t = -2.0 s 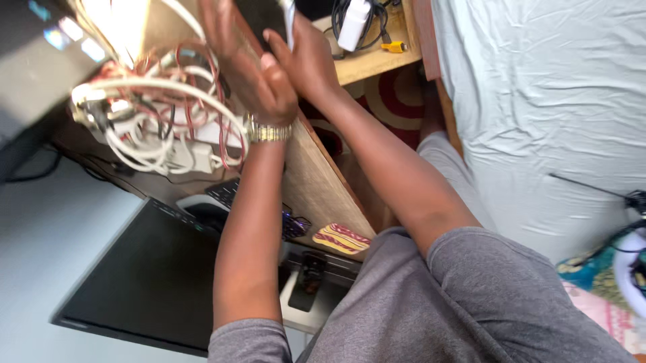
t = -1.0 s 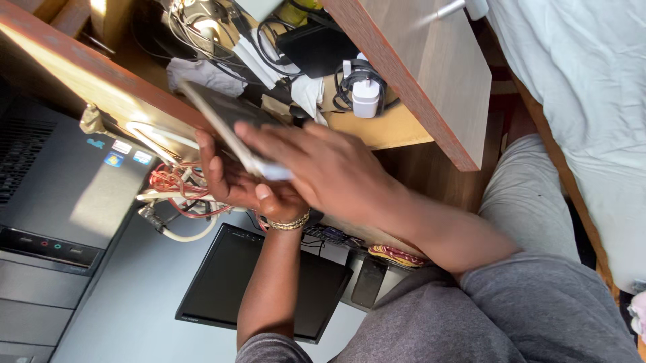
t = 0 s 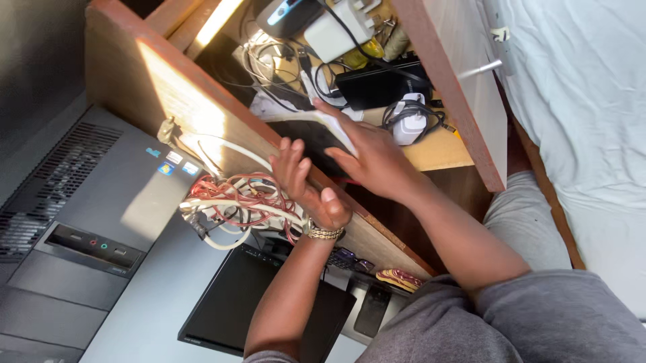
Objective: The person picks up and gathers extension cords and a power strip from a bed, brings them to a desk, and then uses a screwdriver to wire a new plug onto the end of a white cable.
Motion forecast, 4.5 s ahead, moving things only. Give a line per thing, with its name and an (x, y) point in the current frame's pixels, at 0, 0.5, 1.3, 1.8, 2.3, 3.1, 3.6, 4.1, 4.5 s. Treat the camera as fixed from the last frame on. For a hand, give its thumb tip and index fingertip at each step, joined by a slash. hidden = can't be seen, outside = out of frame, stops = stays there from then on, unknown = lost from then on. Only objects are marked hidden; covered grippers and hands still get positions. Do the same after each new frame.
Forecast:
black notebook with red spine: (311, 141) (293, 128) hidden hidden hidden hidden hidden hidden hidden
wooden drawer with chargers: (378, 86) (365, 106) (294, 95) stops
wooden drawer with tools and wires: hidden hidden (336, 33) (375, 63) (371, 52) (371, 52) (371, 52) (359, 36) (339, 32)
left hand: (326, 188)/(306, 158) (336, 182)/(335, 151) (344, 171)/(344, 138) (351, 155)/(346, 131) (346, 156)/(347, 148) (343, 159)/(344, 160) (343, 161)/(340, 162) (347, 164)/(340, 151) (353, 160)/(346, 156)
right hand: (333, 151)/(322, 96) (466, 126)/(496, 50) (350, 43)/(355, 25) (468, 21)/(469, 6) (335, 72)/(337, 32) (391, 64)/(395, 38) (379, 74)/(379, 64) (388, 66)/(401, 37) (351, 86)/(355, 60)

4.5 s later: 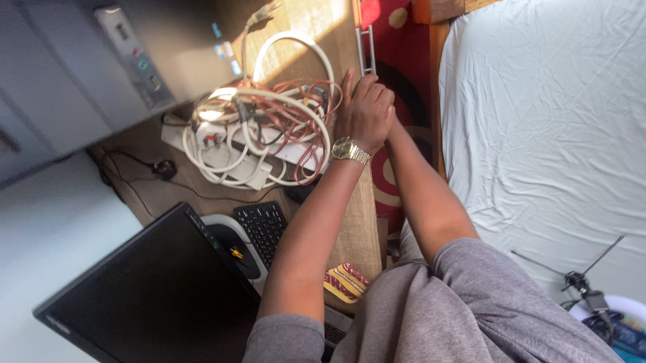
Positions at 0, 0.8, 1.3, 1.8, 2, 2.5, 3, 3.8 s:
clear-handled screwdriver: hidden (404, 207) (386, 204) hidden hidden hidden hidden hidden
white power strip with cord and plug: (295, 151) (295, 151) (295, 151) (295, 151) (295, 151) (285, 153) (250, 297) outside
tangle of red and black cables: (283, 116) (283, 116) (283, 116) (273, 106) (276, 91) (288, 84) stops
left hand: (390, 108)/(389, 101) (374, 266)/(363, 249) (368, 261)/(366, 247) (365, 235)/(360, 225) (360, 213)/(357, 203) (351, 211)/(348, 200) (301, 256)/(308, 229) outside
right hand: (360, 90)/(367, 74) (393, 214)/(391, 212) (374, 212)/(369, 203) (294, 124)/(288, 123) (251, 125)/(243, 131) (319, 178)/(302, 147) (268, 294)/(283, 308) (274, 298)/(248, 282)

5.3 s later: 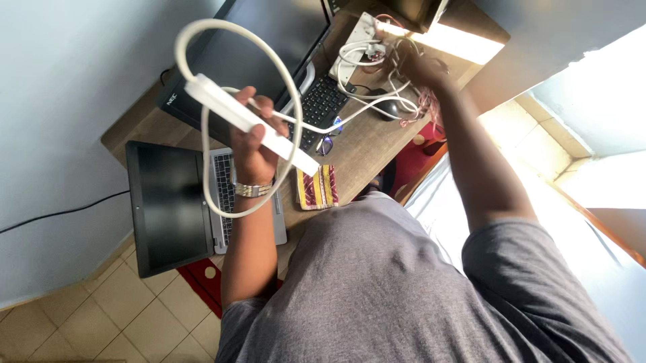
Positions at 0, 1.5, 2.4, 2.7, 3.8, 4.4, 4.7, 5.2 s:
white power strip with cord and plug: (252, 123) (274, 130) (325, 138) (300, 112) (332, 100) (337, 58) (366, 48) (384, 58)
white and purple power strip: (352, 48) (352, 48) (352, 48) (352, 48) (355, 54) (527, 147) (517, 177) (492, 190)
tangle of red and black cables: (414, 89) (415, 97) (415, 97) (415, 97) (402, 116) (487, 177) (488, 202) (504, 215)
left hand: (264, 129)/(254, 89) (296, 131)/(283, 108) (328, 145)/(327, 108) (301, 129)/(295, 91) (333, 120)/(313, 93) (334, 84)/(326, 57) (362, 74)/(357, 51) (384, 70)/(371, 57)

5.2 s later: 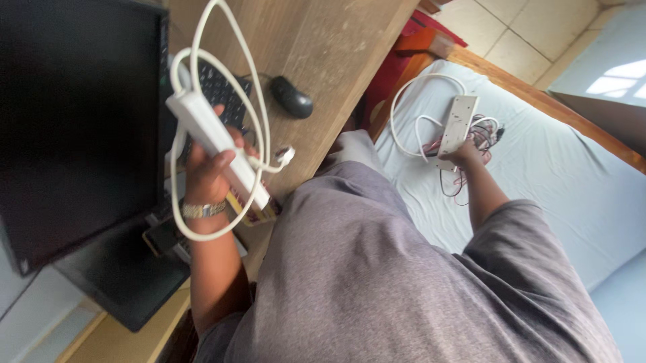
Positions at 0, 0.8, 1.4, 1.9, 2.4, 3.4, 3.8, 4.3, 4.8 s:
clear-handled screwdriver: hidden hidden (302, 162) (332, 104) (336, 77) (263, 168) (269, 197) (251, 249) (246, 253)
white power strip with cord and plug: (219, 149) (193, 227) (235, 174) (246, 134) (269, 40) (226, 78) (214, 136) (217, 160) (217, 169)
left hand: (229, 156)/(219, 111) (186, 239)/(181, 187) (241, 170)/(235, 153) (257, 126)/(249, 115) (269, 70)/(242, 28) (158, 192)/(150, 156) (144, 234)/(151, 187) (180, 241)/(196, 200) (184, 236)/(212, 225)
right hand: (434, 155)/(469, 133) (270, 211)/(268, 210) (293, 173)/(294, 167) (322, 102)/(317, 92) (325, 81)/(319, 68) (252, 173)/(238, 155) (271, 206)/(259, 186) (255, 255)/(256, 247) (250, 257)/(250, 254)

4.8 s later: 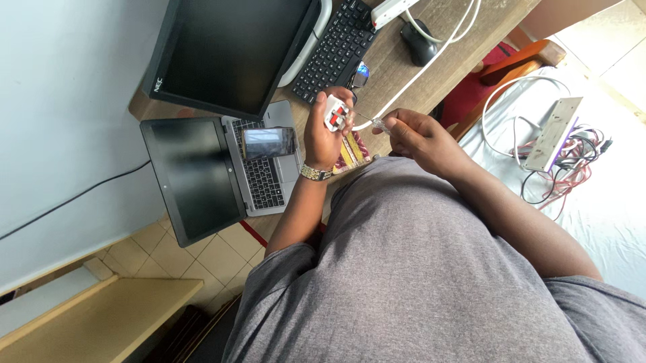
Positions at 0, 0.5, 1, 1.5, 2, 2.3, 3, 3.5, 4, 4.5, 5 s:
clear-handled screwdriver: (380, 123) (374, 119) (380, 117) (388, 98) (387, 125) (387, 127) (398, 116) (392, 100) (382, 125) (386, 127) (406, 116)
white power strip with cord and plug: (396, 8) (386, 11) (382, 14) (349, 103) (345, 112) (345, 112) (354, 112) (355, 110) (349, 115) (355, 118) (360, 119)
left hand: (318, 94)/(346, 94) (320, 95)/(349, 98) (329, 94)/(355, 91) (333, 89)/(356, 89) (332, 95)/(353, 101) (329, 92)/(353, 101) (342, 96)/(367, 102) (343, 92)/(366, 97) (329, 98)/(359, 97) (333, 99)/(366, 100) (345, 98)/(376, 100)
right hand: (390, 121)/(376, 134) (383, 126)/(382, 125) (390, 123)/(385, 123) (389, 106)/(393, 93) (396, 116)/(377, 141) (396, 118)/(380, 142) (407, 113)/(394, 130) (404, 107)/(397, 93) (394, 130)/(370, 112) (392, 139)/(372, 118) (406, 125)/(376, 107)

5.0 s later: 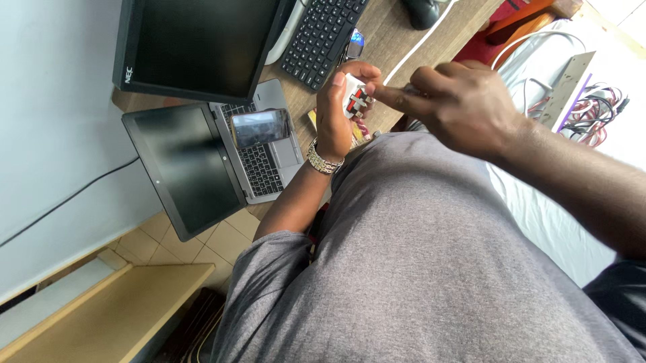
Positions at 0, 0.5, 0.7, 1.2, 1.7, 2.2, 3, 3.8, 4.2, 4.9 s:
clear-handled screwdriver: (406, 91) (371, 102) (377, 101) (379, 107) (410, 87) (380, 111) (386, 100) (384, 107) (384, 111) (380, 111)
yellow and maroon striped cloth: (356, 129) (356, 129) (356, 129) (356, 129) (356, 129) (356, 129) (356, 129) (334, 126) (320, 128) (320, 128)
left hand: (335, 75)/(371, 73) (317, 73)/(352, 71) (319, 73)/(353, 70) (325, 78)/(358, 72) (340, 76)/(377, 74) (330, 81)/(364, 78) (330, 117)/(308, 91) (324, 132)/(322, 110) (330, 81)/(359, 76) (325, 83)/(358, 80)
right hand: (406, 101)/(371, 83) (385, 105)/(356, 88) (388, 105)/(360, 86) (388, 111)/(361, 88) (409, 104)/(382, 76) (391, 115)/(364, 96) (368, 114)/(371, 96) (371, 117)/(374, 104) (372, 125)/(375, 97) (388, 107)/(360, 95)

